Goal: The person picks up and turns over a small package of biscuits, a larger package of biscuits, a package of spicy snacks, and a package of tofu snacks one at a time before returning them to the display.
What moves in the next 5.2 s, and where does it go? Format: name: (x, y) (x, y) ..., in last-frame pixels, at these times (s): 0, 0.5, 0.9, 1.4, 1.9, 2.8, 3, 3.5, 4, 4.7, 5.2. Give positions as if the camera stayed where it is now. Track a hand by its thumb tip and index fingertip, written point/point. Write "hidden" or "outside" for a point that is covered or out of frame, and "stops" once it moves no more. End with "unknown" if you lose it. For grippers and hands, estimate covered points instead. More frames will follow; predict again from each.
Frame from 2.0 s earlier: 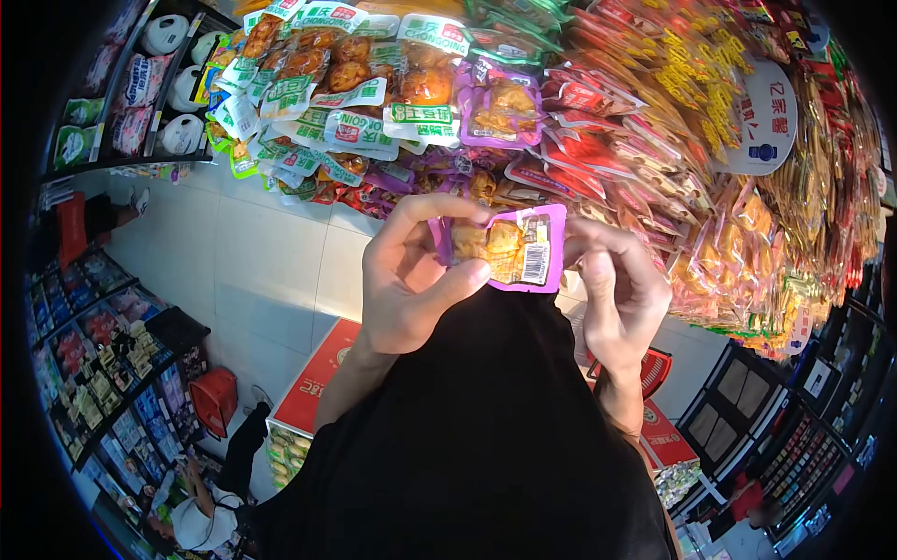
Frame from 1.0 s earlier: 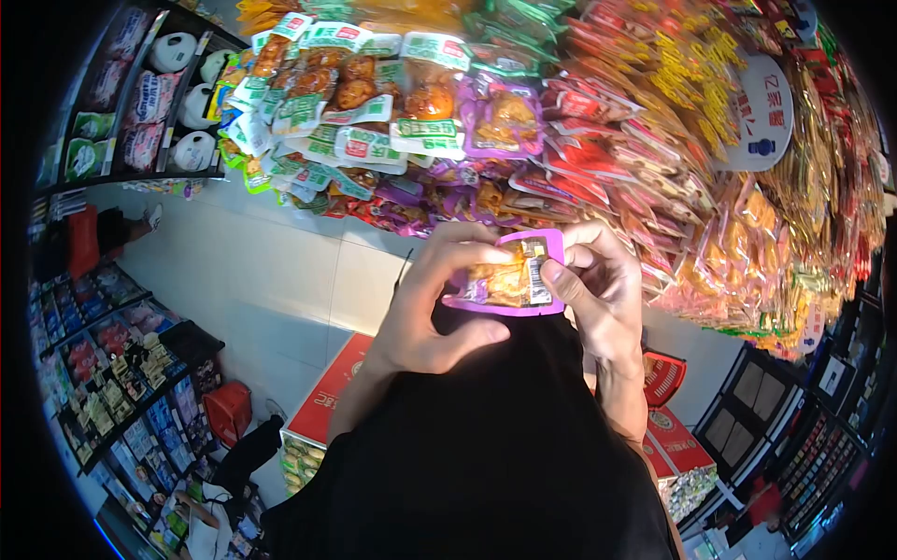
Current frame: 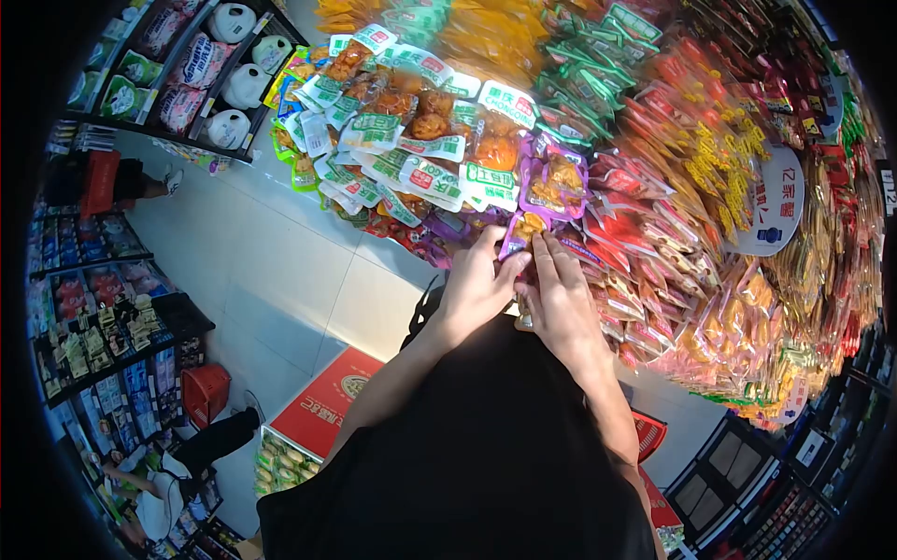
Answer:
white and green Chongqing snack packet: (498, 148) (498, 148) (499, 124) (558, 124) (400, 143) (368, 67) stops
small blue-edged snack packet: hidden hidden hidden (307, 54) (307, 54) (307, 54) (307, 54) (307, 52) (311, 35) (458, 222) (516, 283)
left hand: (517, 253)/(512, 232) (511, 253)/(509, 253) (515, 276)/(507, 252) (464, 239)/(470, 199) (350, 149)/(378, 132) (354, 55)/(335, 47) (361, 54)/(344, 44) (300, 52)/(301, 38) (311, 35)/(312, 26) (436, 234)/(442, 191) (513, 297)/(519, 256)
right hand: (527, 280)/(543, 239) (532, 284)/(546, 233) (494, 195)/(496, 131) (573, 163)/(568, 122) (428, 273)/(403, 232) (405, 278)/(397, 242) (409, 271)/(402, 238) (469, 257)/(463, 233) (488, 276)/(485, 260) (477, 247)/(480, 236) (522, 326)/(535, 307)

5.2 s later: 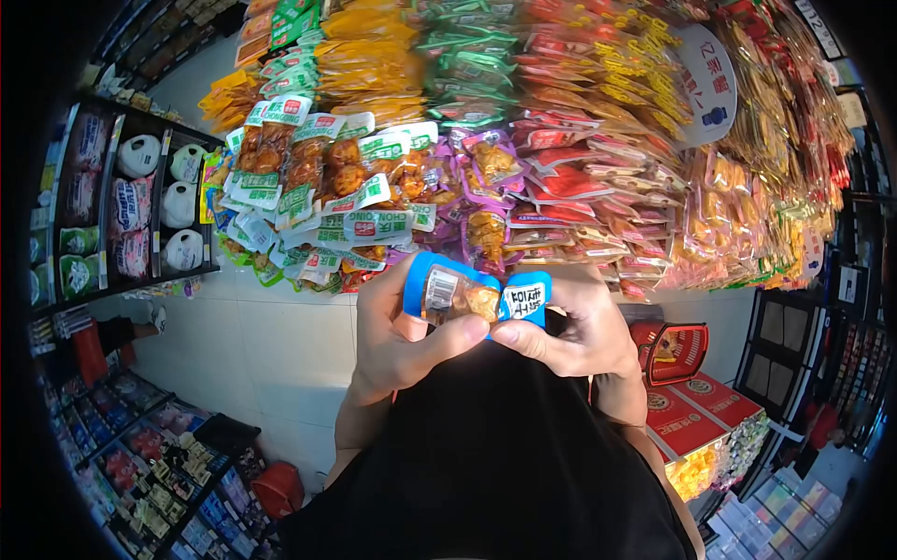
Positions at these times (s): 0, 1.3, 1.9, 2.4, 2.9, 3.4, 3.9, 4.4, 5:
small blue-edged snack packet: (476, 297) (598, 273) (615, 248) (604, 292) (589, 281) (394, 275) (198, 188) (200, 169) (218, 168)
left hand: (474, 317)/(464, 275) (592, 289)/(592, 285) (571, 277)/(564, 282) (590, 288)/(578, 298) (598, 327)/(592, 285) (400, 323)/(379, 269) (194, 205)/(193, 183) (193, 184)/(195, 165) (200, 166)/(209, 173)
right hand: (496, 336)/(502, 310) (617, 285)/(623, 294) (634, 259)/(632, 276) (619, 307)/(618, 310) (606, 297)/(604, 279) (518, 260)/(509, 224) (395, 263)/(387, 242) (372, 251)/(365, 234) (390, 253)/(383, 235)

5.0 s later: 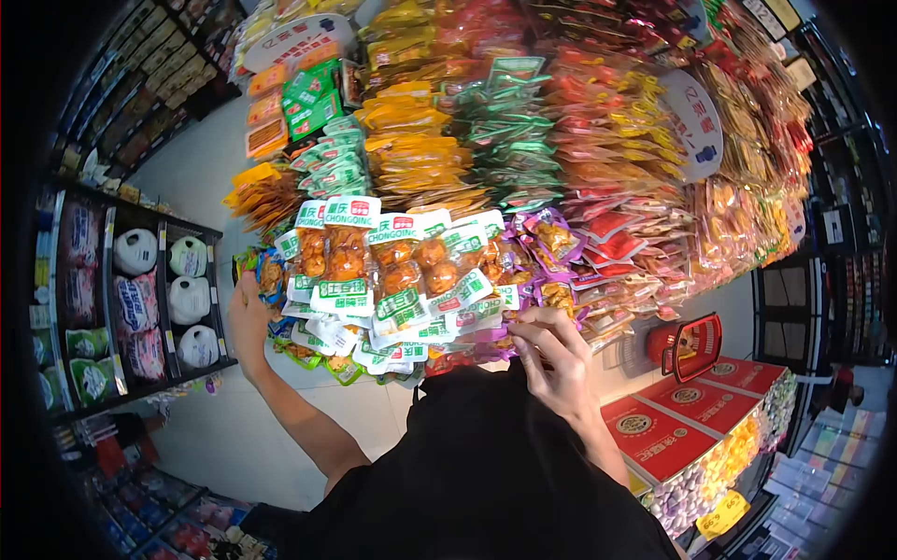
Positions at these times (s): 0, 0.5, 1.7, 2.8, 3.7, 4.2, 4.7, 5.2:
green-edged tofu snack packet: hidden hidden (501, 97) (673, 231) (667, 251) (664, 252) stops
left hand: (252, 273)/(256, 278) (278, 268)/(291, 282) (487, 103)/(484, 91) (664, 237)/(644, 213) (666, 255)/(656, 239) (661, 254)/(653, 234) (663, 258)/(656, 240) (666, 259)/(657, 240)
right hand: (521, 339)/(519, 327) (591, 329)/(595, 327) (633, 216)/(644, 176) (690, 239)/(681, 238) (670, 255)/(668, 237) (671, 254)/(664, 237) (671, 259)/(667, 242) (674, 257)/(664, 251)

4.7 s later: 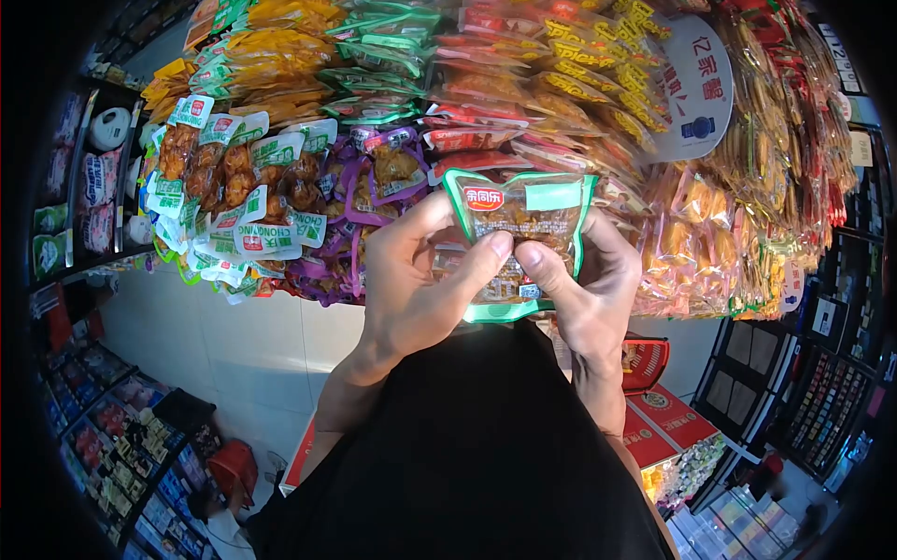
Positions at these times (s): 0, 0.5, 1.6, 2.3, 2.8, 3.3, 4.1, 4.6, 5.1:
green-edged tofu snack packet: (516, 241) (506, 238) (494, 243) (509, 246) (514, 248) (516, 250) (526, 256) (523, 247) (536, 249)
left hand: (502, 241)/(502, 204) (504, 243)/(509, 205) (482, 219)/(488, 207) (493, 223)/(497, 221) (487, 222)/(492, 219) (482, 230)/(484, 221) (505, 240)/(508, 224) (512, 222)/(514, 207) (498, 237)/(508, 200)
right hand: (522, 250)/(532, 216) (535, 248)/(524, 230) (526, 228)/(524, 211) (556, 224)/(557, 218) (562, 220)/(565, 218) (545, 241)/(557, 229) (556, 259)/(573, 225) (566, 236)/(563, 195) (582, 222)/(565, 198)

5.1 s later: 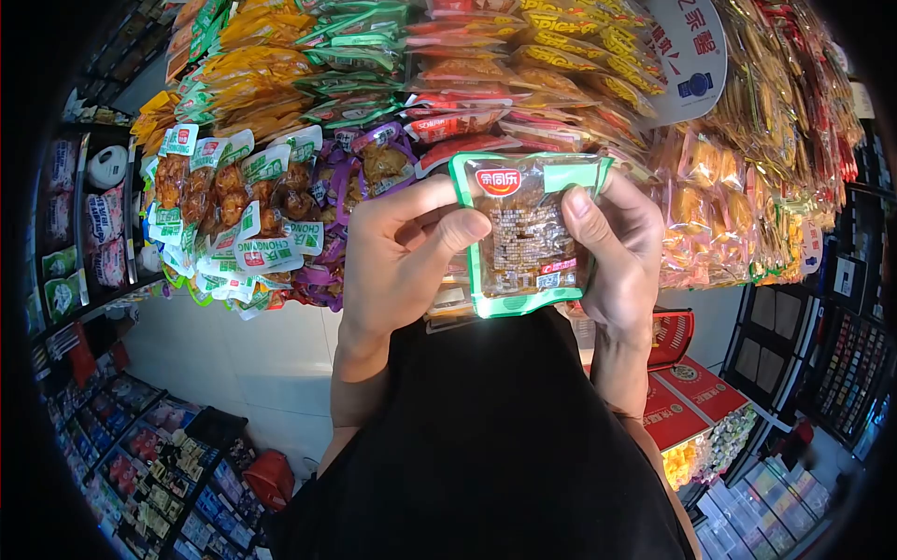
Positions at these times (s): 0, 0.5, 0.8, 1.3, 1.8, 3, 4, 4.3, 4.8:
green-edged tofu snack packet: (527, 232) (539, 219) (546, 210) (510, 222) (513, 218) (500, 236) (500, 248) (508, 253) (507, 255)
left hand: (485, 223)/(493, 183) (494, 232)/(495, 189) (491, 231)/(499, 205) (492, 204)/(495, 178) (518, 206)/(514, 187) (512, 205)/(511, 199) (506, 192)/(497, 220) (515, 215)/(515, 214) (505, 214)/(506, 210)
right hand: (573, 198)/(553, 174) (586, 182)/(569, 157) (592, 181)/(575, 154) (553, 203)/(542, 191) (549, 215)/(547, 201) (545, 220)/(548, 209) (538, 222)/(549, 213) (547, 225)/(559, 217) (555, 225)/(550, 218)

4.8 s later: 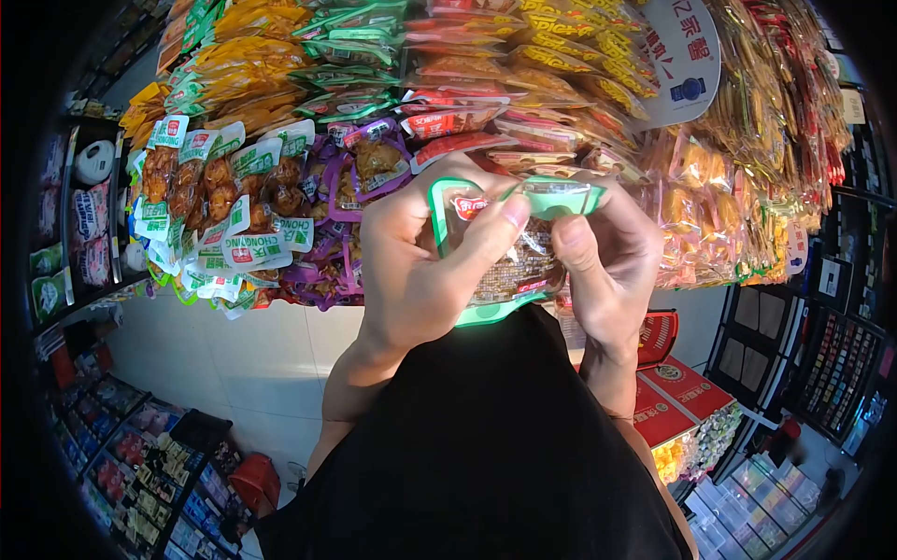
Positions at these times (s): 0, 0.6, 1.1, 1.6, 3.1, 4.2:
green-edged tofu snack packet: (510, 249) (518, 245) (526, 234) (513, 230) (502, 199) (511, 177)
left hand: (508, 209)/(508, 205) (523, 207)/(522, 204) (524, 211)/(526, 196) (514, 194)/(522, 178) (480, 175)/(489, 159) (513, 193)/(513, 151)
right hand: (559, 219)/(553, 214) (551, 217)/(551, 205) (562, 209)/(562, 206) (545, 226)/(539, 181) (505, 257)/(518, 200) (549, 223)/(552, 189)

